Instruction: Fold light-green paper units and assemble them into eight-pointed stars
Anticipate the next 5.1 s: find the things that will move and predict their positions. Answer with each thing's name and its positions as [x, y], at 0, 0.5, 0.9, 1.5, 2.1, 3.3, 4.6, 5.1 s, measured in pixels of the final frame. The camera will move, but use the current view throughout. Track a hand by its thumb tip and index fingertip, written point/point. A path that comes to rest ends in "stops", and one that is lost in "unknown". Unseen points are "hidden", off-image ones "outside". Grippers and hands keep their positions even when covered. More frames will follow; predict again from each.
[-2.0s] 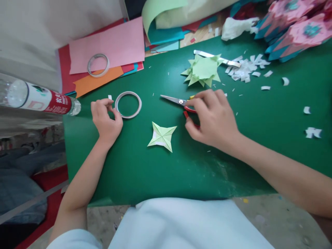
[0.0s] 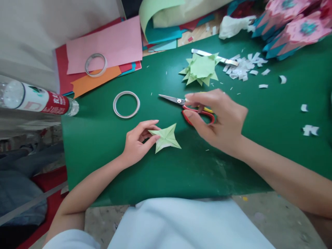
light-green four-pointed paper unit: [165, 138] [165, 133] [168, 135] [165, 127] [165, 129] [167, 131] [162, 133] [160, 128]
small white tape piece: [170, 118] [173, 106] [172, 117] hidden hidden hidden hidden hidden
left hand: [159, 137]/[159, 122] [159, 137]/[157, 124] [161, 136]/[160, 126] [162, 134]/[160, 128] [164, 139]/[162, 127] [163, 136]/[158, 130] [157, 130]/[148, 124] [159, 132]/[150, 125]
right hand: [185, 112]/[182, 101] [173, 127]/[169, 106] [176, 124]/[172, 119] [169, 130]/[164, 119] [166, 128]/[167, 130] [163, 127]/[164, 128] [165, 133]/[168, 121] [164, 130]/[172, 119]

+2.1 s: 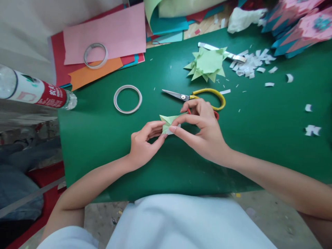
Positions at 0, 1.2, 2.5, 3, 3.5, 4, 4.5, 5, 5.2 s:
scissors with red and yellow handles: [190, 99] [190, 99] [190, 99] [190, 99] [190, 99] [191, 99] [194, 100] [191, 110] [188, 114]
white double-sided tape roll: [128, 99] [128, 99] [128, 99] [128, 99] [128, 98] [133, 95] [140, 99] stops
light-green four-pointed paper unit: [169, 125] [170, 128] [166, 129] [164, 124] [167, 135] [170, 135] stops
left hand: [167, 136]/[165, 123] [166, 133]/[161, 126] [160, 126]/[151, 119] [162, 128]/[152, 121] [137, 115]/[134, 108] [134, 112]/[128, 108] [146, 119]/[134, 104] [146, 118]/[134, 102] [146, 119]/[135, 105]
right hand: [170, 125]/[171, 127] [167, 123]/[167, 125] [169, 129]/[172, 117] [169, 127]/[176, 115] [172, 127]/[169, 127] [193, 111]/[193, 102] [194, 107]/[201, 101] [182, 115]/[191, 104] [180, 119]/[188, 107]

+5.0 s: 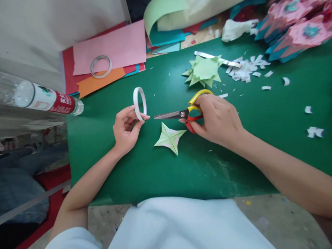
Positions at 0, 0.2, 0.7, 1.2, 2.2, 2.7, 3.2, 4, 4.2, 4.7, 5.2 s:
scissors with red and yellow handles: [188, 114] [186, 118] [184, 119] [179, 123] [202, 99] [186, 104] stops
white double-sided tape roll: [140, 104] [140, 104] [149, 109] [152, 114] [149, 112] [124, 98] stops
small white tape piece: hidden hidden hidden hidden [150, 126] [135, 106] [162, 130] [172, 133] [167, 121] [163, 124] [171, 120]
left hand: [146, 122]/[136, 108] [147, 124]/[136, 111] [148, 129]/[143, 121] [150, 132]/[151, 137] [151, 131]/[151, 135] [137, 113]/[136, 112] [155, 139]/[163, 135] [140, 117]/[139, 111] [139, 120]/[147, 118] [145, 123]/[146, 119] [140, 121]/[139, 116]
right hand: [181, 119]/[189, 109] [179, 123]/[187, 112] [174, 130]/[188, 110] [175, 125]/[187, 115] [190, 106]/[213, 100] [187, 112]/[192, 101] [183, 114]/[186, 105] [175, 131]/[173, 132] [169, 138]/[169, 122] [169, 142]/[165, 125] [173, 133]/[173, 121]

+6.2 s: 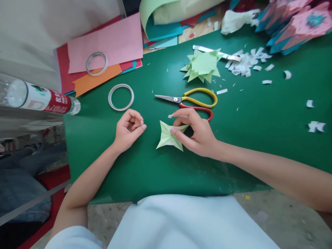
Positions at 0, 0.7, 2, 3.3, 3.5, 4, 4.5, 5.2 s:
left hand: [146, 126]/[141, 121] [150, 125]/[149, 123] [166, 141]/[166, 131] [163, 138]/[163, 130] [163, 138]/[156, 131] [162, 136]/[153, 129] [163, 136]/[156, 127] [163, 138]/[158, 128]
right hand: [173, 129]/[173, 118] [173, 129]/[174, 119] [171, 126]/[172, 127] [165, 131]/[165, 132] [165, 132]/[166, 133] [166, 137]/[170, 126] [168, 128]/[169, 133] [165, 133]/[168, 137]

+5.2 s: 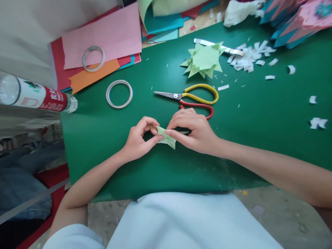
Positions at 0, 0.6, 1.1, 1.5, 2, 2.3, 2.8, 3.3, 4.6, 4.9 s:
scissors with red and yellow handles: [184, 98] [184, 98] [184, 98] [184, 98] [184, 98] [184, 98] [184, 98] [189, 93] [179, 143] [175, 138]
white double-sided tape roll: [119, 94] [119, 94] [119, 94] [119, 94] [119, 94] [119, 94] [121, 94] [137, 105] [146, 110] [150, 112]
light-green four-pointed paper unit: [168, 137] [165, 134] [160, 121] [167, 126] [171, 122] [173, 110] [169, 114] stops
light-green four-pointed paper unit: hidden hidden [206, 59] [221, 42] [170, 154] [165, 141] [159, 160] stops
left hand: [163, 136]/[158, 126] [161, 133]/[156, 124] [152, 122]/[147, 111] [155, 127]/[157, 128] [152, 125]/[157, 121] [131, 110]/[125, 99] [123, 105]/[123, 106] [147, 122]/[139, 110] [145, 132]/[142, 130] [147, 133]/[147, 135]
right hand: [165, 130]/[168, 134] [168, 127]/[169, 130] [200, 74]/[203, 52] [226, 49]/[218, 46] [170, 146]/[180, 154] [169, 136]/[170, 140] [185, 117]/[178, 110] [204, 101]/[198, 93] [191, 148]/[189, 160] [186, 139]/[183, 155]

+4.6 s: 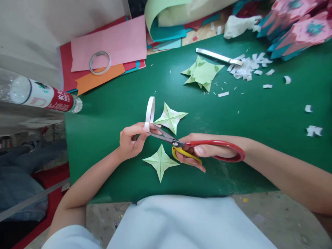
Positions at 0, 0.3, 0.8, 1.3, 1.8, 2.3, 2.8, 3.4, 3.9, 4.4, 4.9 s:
scissors with red and yellow handles: [182, 145] [178, 141] [175, 141] [175, 141] [196, 98] stops
white double-sided tape roll: [150, 113] [154, 115] [154, 113] [152, 112] [131, 99] stops
light-green four-pointed paper unit: [161, 162] [161, 162] [161, 162] [161, 162] [161, 162] [162, 162] [163, 148] [168, 161] [166, 136] [178, 140] [174, 137]
small white tape piece: hidden hidden hidden [150, 131] [144, 108] [167, 131] [154, 118] [171, 135] [178, 110] hidden hidden
left hand: [148, 134]/[146, 132] [150, 135]/[150, 137] [152, 135]/[145, 142] [149, 135]/[144, 143] [140, 118]/[146, 114] [165, 149]/[168, 138] [161, 137]/[154, 125] [170, 153]/[172, 139] [158, 130]/[156, 129] [166, 143]/[171, 142] [168, 145]/[167, 132]
right hand: [193, 150]/[191, 163] [189, 141]/[185, 157] [183, 144]/[187, 156] [183, 139]/[187, 154] [194, 106]/[202, 97] [196, 106]/[202, 98] [180, 129]/[179, 122] [176, 137]/[172, 139] [175, 133]/[177, 111] [174, 132]/[174, 118] [172, 133]/[171, 137]

